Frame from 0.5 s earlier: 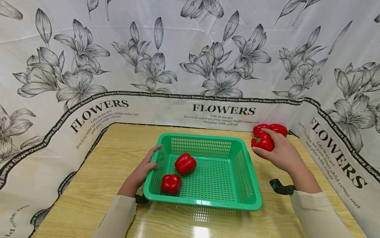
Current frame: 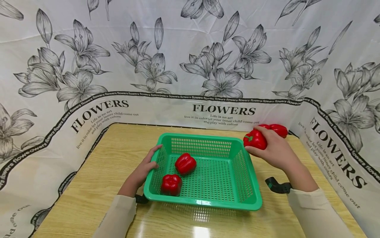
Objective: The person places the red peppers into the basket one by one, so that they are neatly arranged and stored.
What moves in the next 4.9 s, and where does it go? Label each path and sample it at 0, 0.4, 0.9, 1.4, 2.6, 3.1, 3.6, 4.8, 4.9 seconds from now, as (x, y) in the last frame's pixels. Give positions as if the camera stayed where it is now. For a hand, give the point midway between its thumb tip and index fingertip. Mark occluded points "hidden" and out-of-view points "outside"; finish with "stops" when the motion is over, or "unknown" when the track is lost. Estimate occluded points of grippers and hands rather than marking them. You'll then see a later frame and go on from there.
red bell pepper: (255, 140) (247, 139) (237, 140) (228, 141) (211, 149) (207, 155) (202, 160) (200, 175) (200, 177)
right hand: (255, 136) (246, 135) (236, 136) (227, 139) (210, 147) (206, 154) (202, 159) (200, 175) (200, 177)

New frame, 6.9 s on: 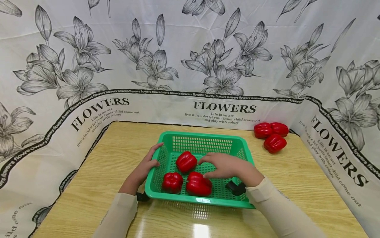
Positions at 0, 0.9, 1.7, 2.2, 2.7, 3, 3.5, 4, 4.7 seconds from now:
right hand: (207, 171) (220, 156) (237, 142) (249, 137) (256, 138) (259, 139) (266, 142) (270, 144) (271, 140)

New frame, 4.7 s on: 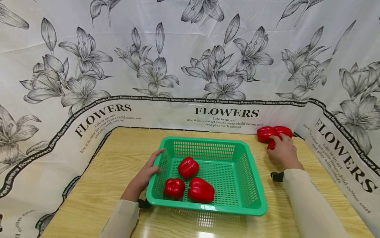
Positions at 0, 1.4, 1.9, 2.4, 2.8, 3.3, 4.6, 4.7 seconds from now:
red bell pepper: (277, 145) (277, 151) (275, 152) (273, 149) (268, 146) (255, 148) (222, 157) (221, 158)
right hand: (274, 144) (276, 151) (275, 149) (274, 145) (268, 144) (255, 147) (223, 157) (221, 158)

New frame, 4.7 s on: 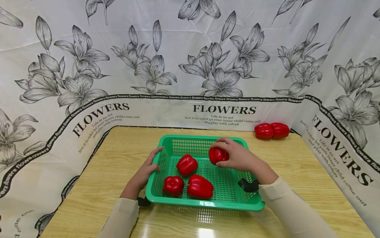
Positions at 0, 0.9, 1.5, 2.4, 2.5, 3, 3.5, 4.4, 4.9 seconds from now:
red bell pepper: (219, 155) (209, 161) (208, 165) stops
right hand: (220, 156) (210, 162) (209, 163) (210, 161) (210, 159) (217, 147) (232, 134) (252, 127) (259, 129)

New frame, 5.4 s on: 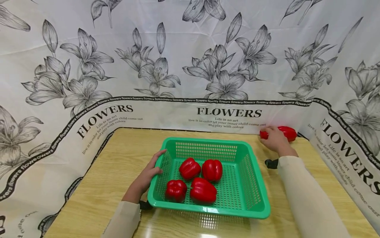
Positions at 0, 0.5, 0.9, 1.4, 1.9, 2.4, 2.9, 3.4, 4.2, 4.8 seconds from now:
red bell pepper: (268, 134) (267, 134) (267, 134) (269, 136) (269, 140) (270, 142) (269, 146) (269, 147) (272, 147) (265, 152)
right hand: (266, 134) (267, 134) (267, 134) (270, 135) (271, 140) (272, 142) (271, 146) (270, 147) (275, 146) (266, 150)

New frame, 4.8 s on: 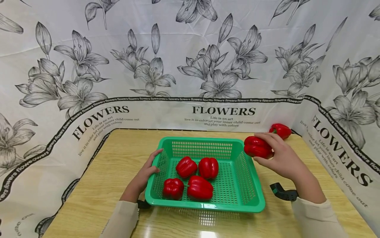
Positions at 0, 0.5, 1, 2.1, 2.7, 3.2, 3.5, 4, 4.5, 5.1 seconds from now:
red bell pepper: (258, 147) (243, 161) (234, 174) (229, 187) (223, 192) (221, 189) stops
right hand: (260, 147) (246, 161) (236, 174) (231, 186) (229, 183) (228, 183) (231, 177) (235, 165) (251, 139) (262, 130)

